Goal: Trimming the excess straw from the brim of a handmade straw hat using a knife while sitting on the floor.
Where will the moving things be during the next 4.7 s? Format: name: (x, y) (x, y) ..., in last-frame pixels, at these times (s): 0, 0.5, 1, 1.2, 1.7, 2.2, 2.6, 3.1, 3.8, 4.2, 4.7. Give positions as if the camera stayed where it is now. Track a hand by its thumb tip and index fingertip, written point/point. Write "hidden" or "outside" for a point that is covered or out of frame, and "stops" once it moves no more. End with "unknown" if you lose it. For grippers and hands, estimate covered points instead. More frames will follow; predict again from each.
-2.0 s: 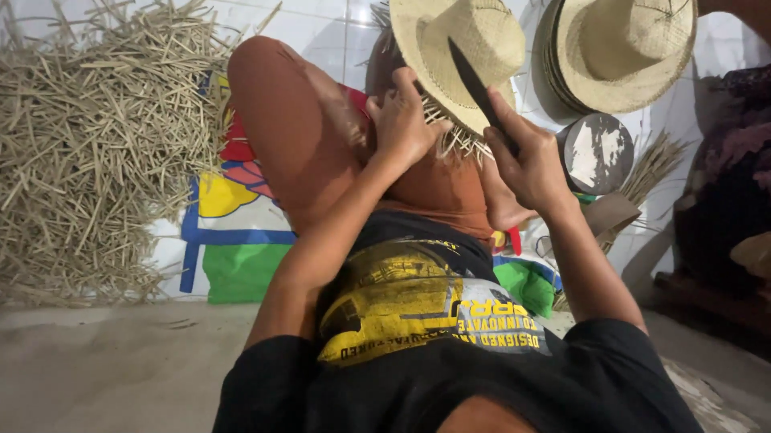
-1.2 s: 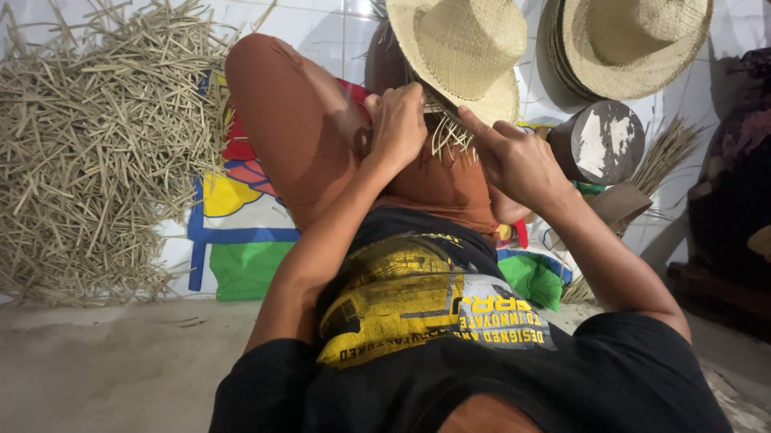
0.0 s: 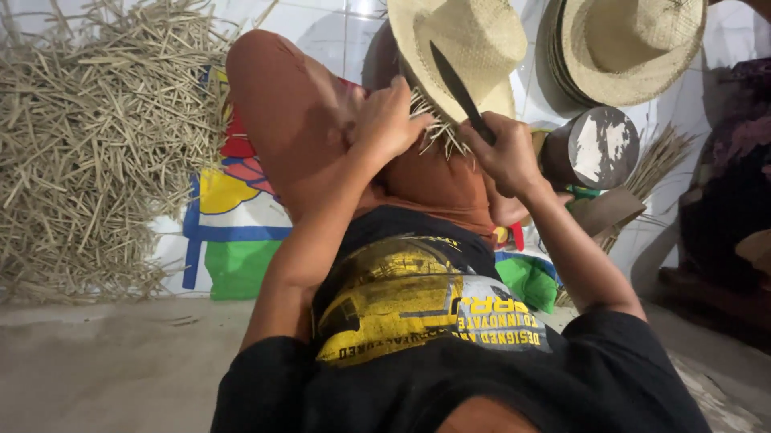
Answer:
black-bladed knife: (460, 94) (444, 110) (437, 105) (447, 101) (471, 90) (472, 84) (459, 97) (443, 106) (461, 90) stops
left hand: (433, 121)/(404, 102) (415, 101)/(412, 103) (406, 100)/(414, 102) (434, 110)/(444, 106) (349, 89)/(361, 69) (429, 91)/(418, 96) (420, 101)/(415, 106) (421, 100)/(421, 106) (219, 103)/(208, 91) (415, 87)/(405, 65) (380, 93)/(403, 43)
right hand: (457, 134)/(475, 142) (468, 152)/(455, 115) (467, 150)/(453, 110) (451, 141)/(441, 116) (469, 126)/(471, 127) (468, 128)/(469, 126) (464, 132)/(461, 100) (470, 151)/(453, 114) (462, 131)/(466, 122) (464, 129)/(466, 131) (465, 127)/(465, 128)

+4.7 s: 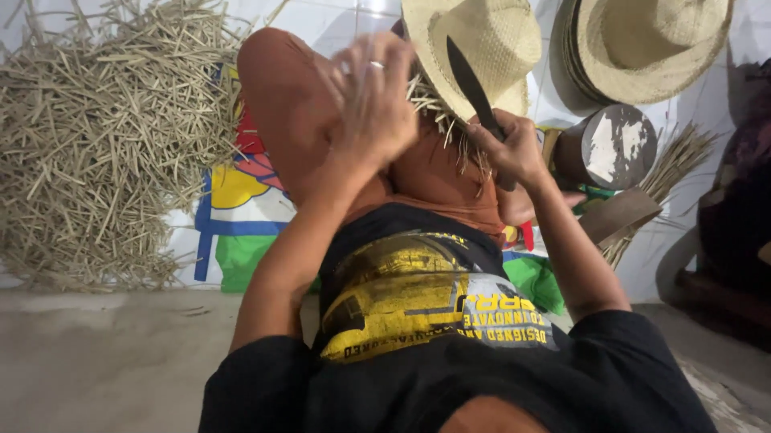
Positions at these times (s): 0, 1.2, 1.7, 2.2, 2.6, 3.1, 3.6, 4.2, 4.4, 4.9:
black-bladed knife: (475, 93) (470, 99) (456, 116) (466, 99) (474, 87) (474, 82) (477, 82) (455, 101) (452, 99) (501, 66)
left hand: (389, 97)/(412, 49) (438, 100)/(431, 112) (431, 105)/(430, 111) (444, 114)/(455, 114) (341, 93)/(329, 75) (468, 126)/(434, 84) (443, 105)/(439, 111) (429, 103)/(428, 105) (423, 99)/(427, 105) (282, 92)/(275, 90)
right hand: (473, 131)/(473, 133) (477, 137)/(477, 115) (480, 158)/(473, 115) (459, 141)/(456, 102) (478, 119)/(483, 128) (473, 119)/(474, 126) (477, 120)/(480, 127) (490, 149)/(472, 108) (488, 142)/(468, 106) (500, 112)/(512, 101)

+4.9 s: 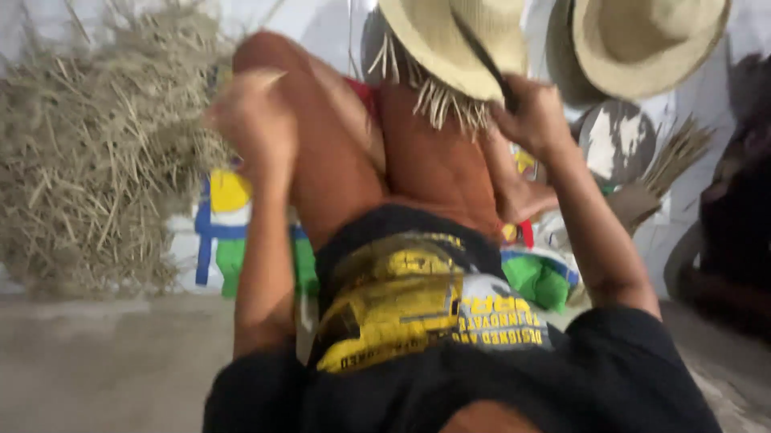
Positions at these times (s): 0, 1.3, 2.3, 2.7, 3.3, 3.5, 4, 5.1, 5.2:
black-bladed knife: (488, 63) (441, 90) (441, 60) (444, 55) (421, 79) (416, 78) (440, 86) (452, 68) (452, 68)
left hand: (269, 96)/(262, 94) (410, 89)/(416, 90) (407, 61)/(414, 64) (406, 53)/(412, 62) (397, 76)/(401, 68) (402, 79)/(407, 74) (347, 108)/(337, 98) (427, 103)/(416, 76) (421, 101)/(413, 73)
right hand: (489, 108)/(501, 96) (473, 134)/(457, 95) (446, 93)/(450, 101) (447, 93)/(451, 99) (448, 118)/(436, 75) (440, 109)/(428, 65) (445, 110)/(440, 91) (454, 104)/(461, 111) (451, 104)/(459, 112)

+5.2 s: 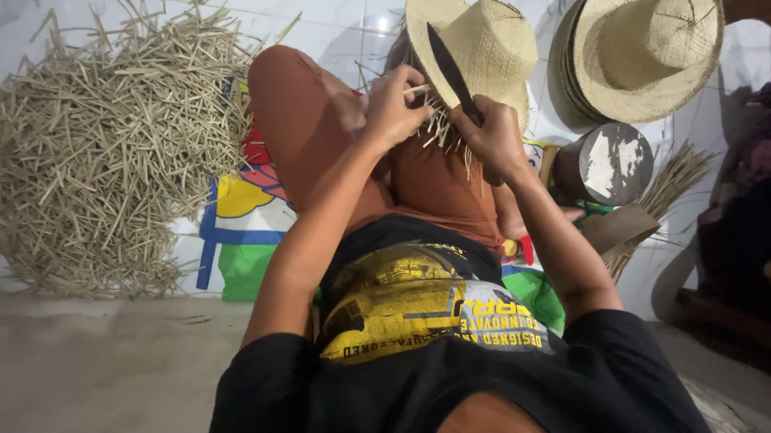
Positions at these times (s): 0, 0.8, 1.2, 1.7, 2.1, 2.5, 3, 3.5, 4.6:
left hand: (427, 112)/(420, 85) (430, 108)/(420, 88) (432, 112)/(425, 79) (429, 86)/(424, 79) (428, 90)/(431, 96) (429, 104)/(428, 97) (407, 90)/(416, 82) (421, 106)/(414, 95) (442, 108)/(432, 111)

